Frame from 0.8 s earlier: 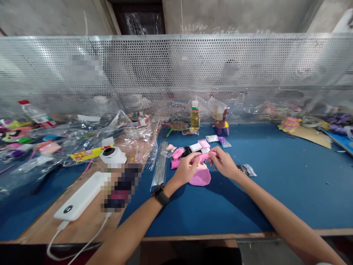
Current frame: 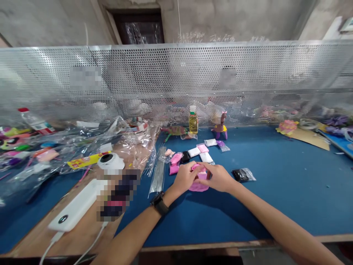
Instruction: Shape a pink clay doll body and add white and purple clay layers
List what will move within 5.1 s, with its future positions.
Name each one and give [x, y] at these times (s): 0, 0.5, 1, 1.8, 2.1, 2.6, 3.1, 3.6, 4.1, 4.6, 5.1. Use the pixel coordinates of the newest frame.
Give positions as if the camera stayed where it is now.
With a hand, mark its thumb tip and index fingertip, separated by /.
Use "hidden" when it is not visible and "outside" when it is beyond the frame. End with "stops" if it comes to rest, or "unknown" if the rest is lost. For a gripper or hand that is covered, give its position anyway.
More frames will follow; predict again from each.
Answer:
small lump of pink clay: [196, 168] [206, 164] [201, 166] [200, 171] [204, 163] [203, 166] [203, 171] [202, 165] [202, 172] [203, 163] [201, 168]
left hand: [203, 166]/[199, 173] [206, 170]/[204, 173] [202, 168]/[202, 174] [198, 159]/[197, 176] [203, 164]/[201, 173] [205, 170]/[206, 170] [204, 166]/[205, 173] [204, 168]/[203, 166] [206, 168]/[206, 170] [203, 166]/[205, 164] [206, 172]/[202, 164]
right hand: [198, 180]/[196, 165] [208, 167]/[200, 158] [202, 170]/[199, 166] [201, 176]/[196, 169] [208, 162]/[202, 159] [203, 168]/[202, 171] [201, 172]/[199, 171] [204, 168]/[197, 160] [202, 174]/[199, 170] [209, 158]/[204, 159] [201, 172]/[199, 172]

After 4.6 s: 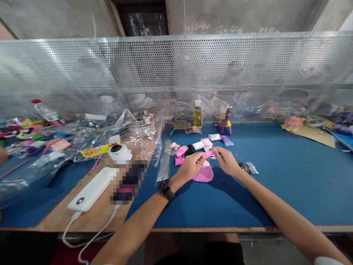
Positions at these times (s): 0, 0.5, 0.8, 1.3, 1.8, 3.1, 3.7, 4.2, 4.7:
small lump of pink clay: [207, 155] [205, 160] [207, 157] [206, 157] [206, 162] [204, 162] [206, 158] [207, 159] [205, 157]
left hand: [207, 158]/[209, 156] [210, 163]/[206, 157] [208, 159]/[211, 156] [209, 164]/[206, 162] [214, 168]/[210, 161] [209, 164]/[199, 167] [209, 161]/[203, 158] [207, 161]/[204, 166] [208, 164]/[205, 166]
right hand: [214, 151]/[208, 152] [205, 163]/[203, 164] [209, 155]/[207, 162] [208, 157]/[204, 160] [207, 159]/[209, 166] [207, 158]/[207, 165] [208, 160]/[203, 161] [209, 154]/[214, 165] [207, 160]/[201, 157]

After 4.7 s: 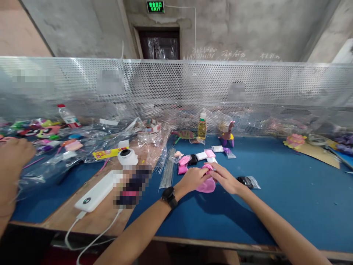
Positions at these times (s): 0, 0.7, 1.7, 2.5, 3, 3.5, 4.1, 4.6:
small lump of pink clay: [208, 168] [212, 169] [212, 172] [210, 180] [209, 172] [213, 179] [208, 175] [214, 170]
left hand: [211, 175]/[207, 177] [211, 172]/[207, 178] [213, 175]/[205, 183] [215, 186]/[208, 188] [215, 179]/[208, 186] [215, 179]/[209, 186] [212, 178]/[201, 181] [212, 178]/[207, 182]
right hand: [210, 170]/[205, 167] [215, 163]/[218, 173] [212, 167]/[218, 175] [208, 177]/[220, 184] [211, 170]/[214, 180] [211, 170]/[220, 182] [208, 175]/[212, 182] [217, 162]/[221, 172]

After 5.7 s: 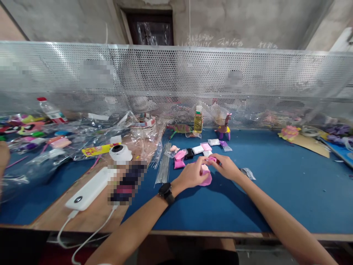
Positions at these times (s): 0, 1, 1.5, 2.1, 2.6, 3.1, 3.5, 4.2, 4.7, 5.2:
small lump of pink clay: [212, 160] [219, 162] [220, 162] [220, 161] [219, 162] [221, 159] [218, 165] stops
clear packet of pink clay: [181, 155] [201, 163] [200, 165] [202, 161] [201, 166] [201, 163] [202, 171] stops
left hand: [206, 172]/[208, 160] [203, 159]/[204, 162] [205, 162]/[203, 162] [205, 161]/[200, 154] [207, 163]/[207, 167] [203, 156]/[201, 159] [207, 165]/[207, 166] stops
right hand: [210, 161]/[208, 160] [210, 159]/[206, 159] [210, 161]/[210, 165] [211, 160]/[213, 165] [211, 161]/[214, 168] [211, 158]/[212, 164] [208, 165]/[209, 171] [207, 167]/[208, 171] [208, 166]/[210, 171] [208, 167]/[210, 173]

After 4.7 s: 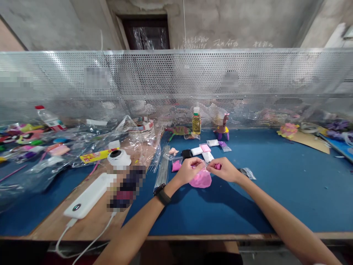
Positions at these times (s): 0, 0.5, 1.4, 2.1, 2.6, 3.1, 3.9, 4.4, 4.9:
small lump of pink clay: [217, 166] [217, 168] hidden hidden [218, 165] [215, 170] [213, 174] [211, 174] [217, 165]
clear packet of pink clay: [200, 172] [201, 172] [179, 155] [169, 165] stops
clear packet of white clay: [208, 157] [208, 157] [209, 158] [202, 155] [199, 159] [207, 161] [204, 165] [203, 162] [201, 162]
left hand: [206, 164]/[205, 168] [207, 164]/[204, 169] [186, 152]/[187, 152] [195, 156]/[193, 147] [197, 155]/[194, 150] [206, 167]/[206, 170] [203, 173]/[201, 177] [202, 169]/[199, 175] [200, 168]/[198, 174]
right hand: [207, 168]/[209, 173] [207, 169]/[210, 174] [212, 166]/[212, 158] [212, 155]/[217, 166] [206, 165]/[207, 170] [206, 169]/[209, 173] [209, 175]/[208, 177] [207, 170]/[209, 172] [209, 163]/[210, 165]

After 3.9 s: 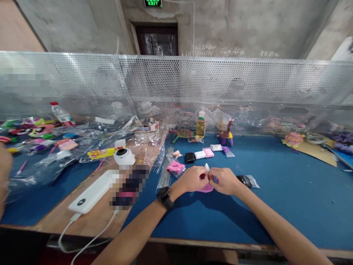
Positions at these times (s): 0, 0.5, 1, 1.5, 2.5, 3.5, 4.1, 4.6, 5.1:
small lump of pink clay: [216, 179] [213, 178] [220, 170] [223, 167] [223, 166] hidden [222, 168] [220, 169] [224, 171]
clear packet of white clay: [207, 169] [207, 166] [204, 166] [203, 161] [199, 157] [204, 162] stops
left hand: [205, 177]/[204, 181] [205, 173]/[202, 179] [203, 172]/[201, 178] [207, 163]/[205, 160] [201, 157]/[199, 155] [204, 162]/[201, 157] [205, 164]/[202, 160] [204, 163]/[202, 159] [204, 161]/[202, 159]
right hand: [212, 179]/[211, 181] [210, 174]/[211, 177] [212, 168]/[213, 170] [212, 163]/[211, 164] [219, 155]/[219, 159] [216, 159]/[216, 164] [210, 170]/[207, 162] [211, 166]/[209, 170] [221, 162]/[219, 159]

